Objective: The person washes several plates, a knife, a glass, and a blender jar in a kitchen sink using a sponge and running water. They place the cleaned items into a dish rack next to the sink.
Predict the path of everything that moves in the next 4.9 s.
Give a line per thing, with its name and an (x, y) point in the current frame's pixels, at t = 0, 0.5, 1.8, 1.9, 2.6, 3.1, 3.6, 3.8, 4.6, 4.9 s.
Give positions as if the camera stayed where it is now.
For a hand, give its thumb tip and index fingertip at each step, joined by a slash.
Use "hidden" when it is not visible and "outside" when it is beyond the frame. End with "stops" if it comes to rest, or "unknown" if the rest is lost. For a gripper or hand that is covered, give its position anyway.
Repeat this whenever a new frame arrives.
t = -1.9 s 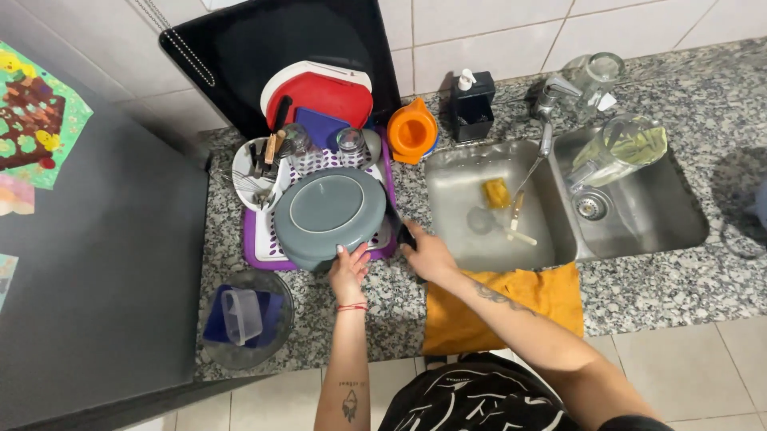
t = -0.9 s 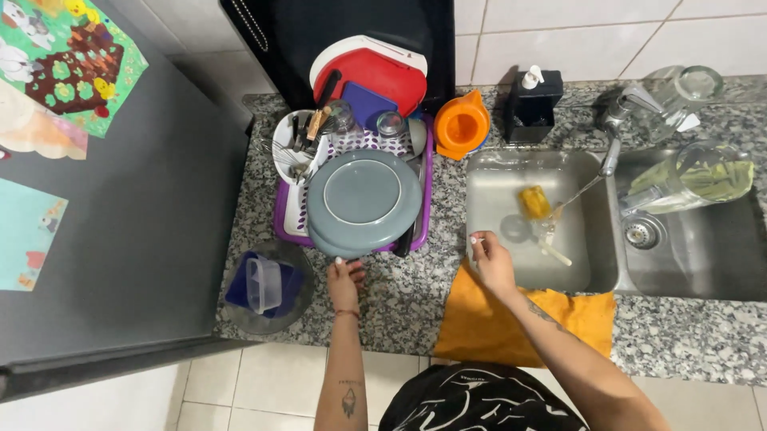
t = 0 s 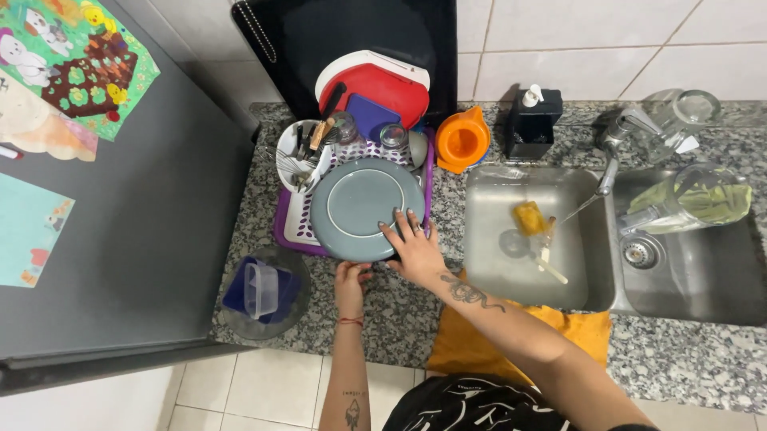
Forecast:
gray plate: (367, 207) (368, 207) (352, 200) stops
white cutlery holder with utensils: (303, 156) (303, 156) (298, 145) stops
tall clear glass: (393, 138) (393, 138) (393, 129) (391, 120) (343, 111) (346, 113) (353, 120) stops
left hand: (359, 266)/(361, 261) (366, 270)/(369, 266) (302, 168)/(263, 152) (300, 169)/(270, 148) (291, 164)/(270, 140) (297, 165)/(263, 136) (293, 170)/(271, 146) (287, 171)/(273, 152) (344, 171)/(332, 152) (349, 146)/(349, 142)
right hand: (390, 264)/(381, 224) (398, 248)/(381, 217) (379, 143)/(386, 112) (371, 129)/(383, 99) (332, 124)/(325, 81) (330, 129)/(353, 87) (328, 146)/(358, 113) (324, 146)/(354, 111) (328, 138)/(356, 108) (332, 137)/(354, 107)

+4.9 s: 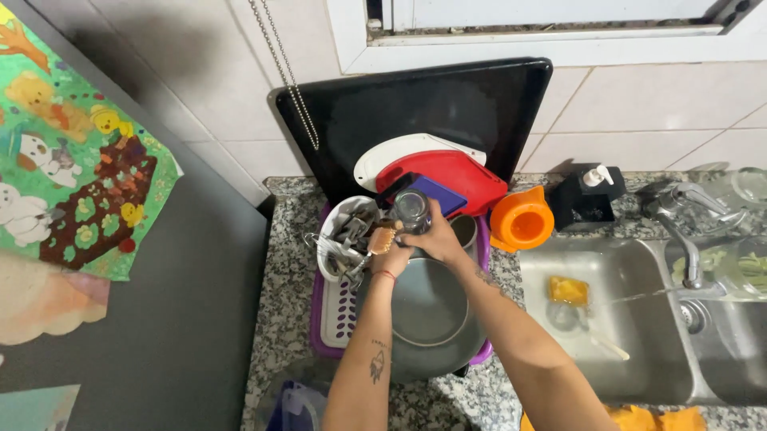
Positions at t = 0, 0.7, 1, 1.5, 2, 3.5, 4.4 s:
tall clear glass: (410, 210) (462, 221) (486, 241) (528, 265) (554, 279) (524, 301) (305, 350)
small clear glass: hidden (423, 221) (442, 236) (474, 251) (500, 262) (468, 294) hidden
left hand: (409, 240)/(406, 233) (427, 258)/(406, 217) (443, 268)/(414, 229) (410, 363)/(444, 333) (393, 360)/(434, 327) (294, 258)/(284, 248) (336, 358)/(270, 340)
right hand: (398, 238)/(416, 199) (428, 239)/(440, 240) (449, 256)/(458, 255) (501, 284)/(486, 284) (526, 294)/(510, 268) (501, 324)/(476, 293) (338, 319)/(291, 331)

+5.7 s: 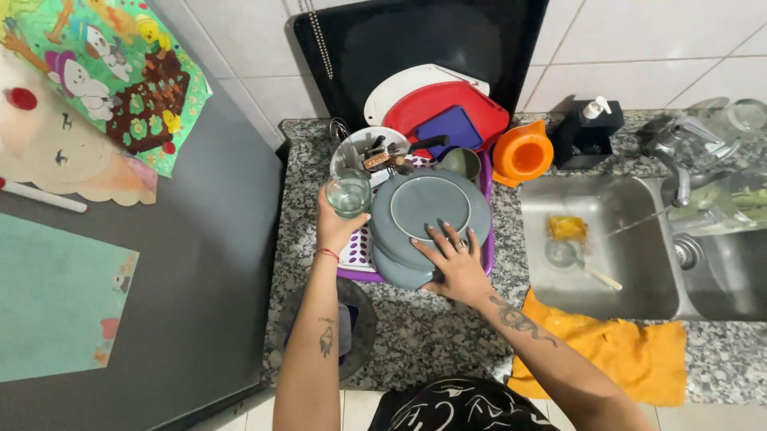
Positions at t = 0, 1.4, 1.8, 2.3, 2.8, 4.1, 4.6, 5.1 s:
tall clear glass: (348, 196) (375, 194) (448, 221) (458, 229) (385, 276) (355, 222) stops
small clear glass: hidden (319, 225) (333, 224) (348, 223) stops
left hand: (370, 218)/(333, 182) (335, 245)/(307, 210) (330, 250)/(345, 217) (351, 247)/(348, 205) (362, 263)/(378, 233) (352, 254)/(331, 205) (354, 257)/(335, 210) (357, 254)/(342, 224)
right hand: (421, 291)/(414, 242) (344, 231)/(362, 163) (415, 252)/(434, 196) (430, 253)/(450, 202) (352, 228)/(369, 232) (339, 237)/(341, 198) (339, 240)/(338, 197) (336, 245)/(331, 201)

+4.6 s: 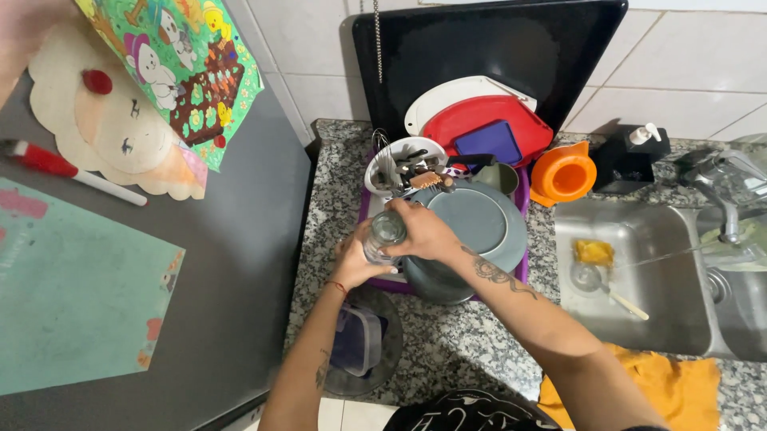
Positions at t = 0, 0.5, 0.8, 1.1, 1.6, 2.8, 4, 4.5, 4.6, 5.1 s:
tall clear glass: (386, 235) (386, 235) (388, 227) (382, 229) (412, 178) (382, 250) stops
small clear glass: (388, 238) (388, 238) (388, 238) (388, 238) (388, 238) (382, 204) (385, 215) stops
white-handled knife: (627, 304) (627, 304) (627, 304) (627, 304) (627, 304) (627, 304) (627, 304) (635, 293) (620, 289) (621, 286)
left hand: (392, 271)/(374, 221) (392, 267)/(377, 234) (397, 267)/(369, 225) (396, 269)/(373, 233) (387, 260)/(366, 198) (402, 217)/(375, 190) (466, 315)/(505, 263) (634, 329)/(635, 318) (640, 326)/(642, 316) (621, 289)/(614, 299)
right hand: (383, 254)/(385, 208) (381, 259)/(378, 213) (371, 245)/(394, 208) (378, 253)/(370, 212) (401, 204)/(428, 142) (603, 288)/(613, 280) (565, 359)/(565, 350) (646, 312)/(647, 298) (640, 310)/(633, 299) (652, 297)/(645, 304)

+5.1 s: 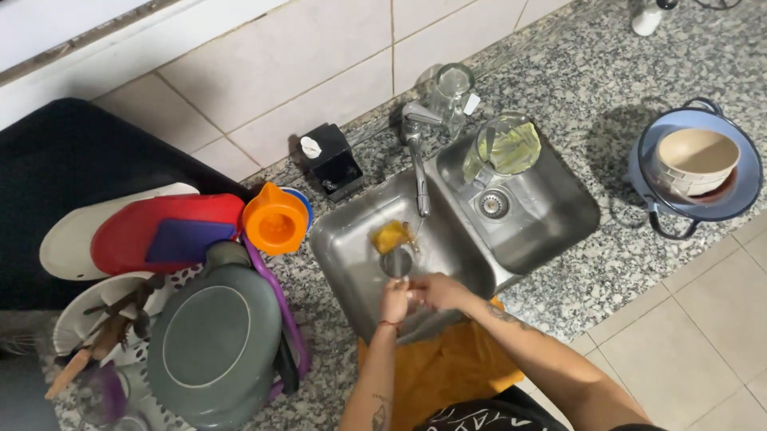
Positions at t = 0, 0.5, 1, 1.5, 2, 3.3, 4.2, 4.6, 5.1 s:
yellow sponge: (389, 236) (384, 240) (411, 236) (423, 228) hidden (406, 247) (428, 240) (406, 245) (433, 212)
white-handled knife: (401, 278) (352, 252) (405, 243) (394, 250) (421, 232) hidden hidden hidden hidden
left hand: (406, 277)/(410, 285) (352, 269)/(361, 269) (406, 243)/(407, 255) (390, 260)/(387, 257) (423, 229)/(422, 222) (80, 308)/(45, 296) (398, 263)/(398, 265) (385, 250)/(386, 254) (385, 260)/(380, 264)
right hand: (407, 293)/(411, 297) (384, 245)/(374, 231) (410, 224)/(412, 244) (407, 275)/(403, 252) (414, 242)/(415, 239) (426, 239)/(421, 231) (441, 256)/(427, 244) (409, 230)/(400, 242) (429, 211)/(433, 214)

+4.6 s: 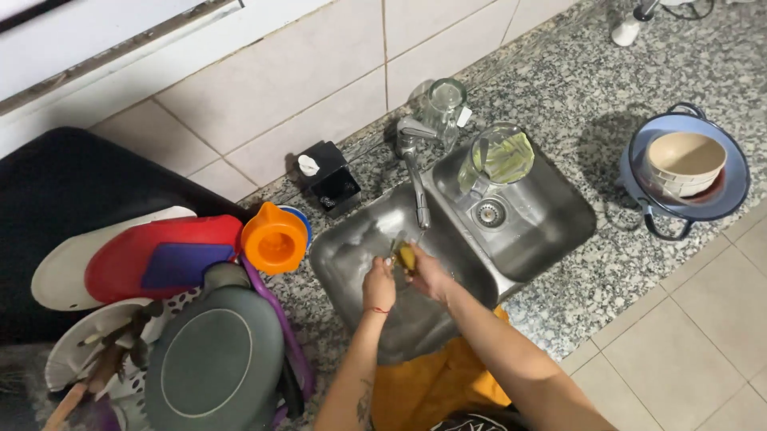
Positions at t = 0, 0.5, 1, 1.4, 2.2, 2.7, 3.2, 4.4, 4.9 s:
yellow sponge: (406, 256) (431, 221) (432, 253) (409, 244) (432, 249) (359, 177) (331, 185) (413, 230) (450, 230)
small metal utensil: (392, 251) (398, 260) (424, 236) (376, 271) hidden hidden hidden hidden hidden
left hand: (386, 262)/(386, 266) (387, 272)/(382, 276) (434, 238)/(423, 230) (369, 261)/(364, 249) (91, 316)/(42, 307) (296, 197)/(301, 161) (292, 172)/(308, 161) (401, 323)/(402, 304) (415, 247)/(414, 252)
right hand: (409, 240)/(400, 253) (427, 220)/(431, 223) (422, 260)/(420, 241) (403, 226)/(396, 225) (420, 255)/(428, 242) (365, 163)/(368, 160) (332, 174)/(341, 177) (413, 216)/(410, 230) (454, 218)/(451, 222)

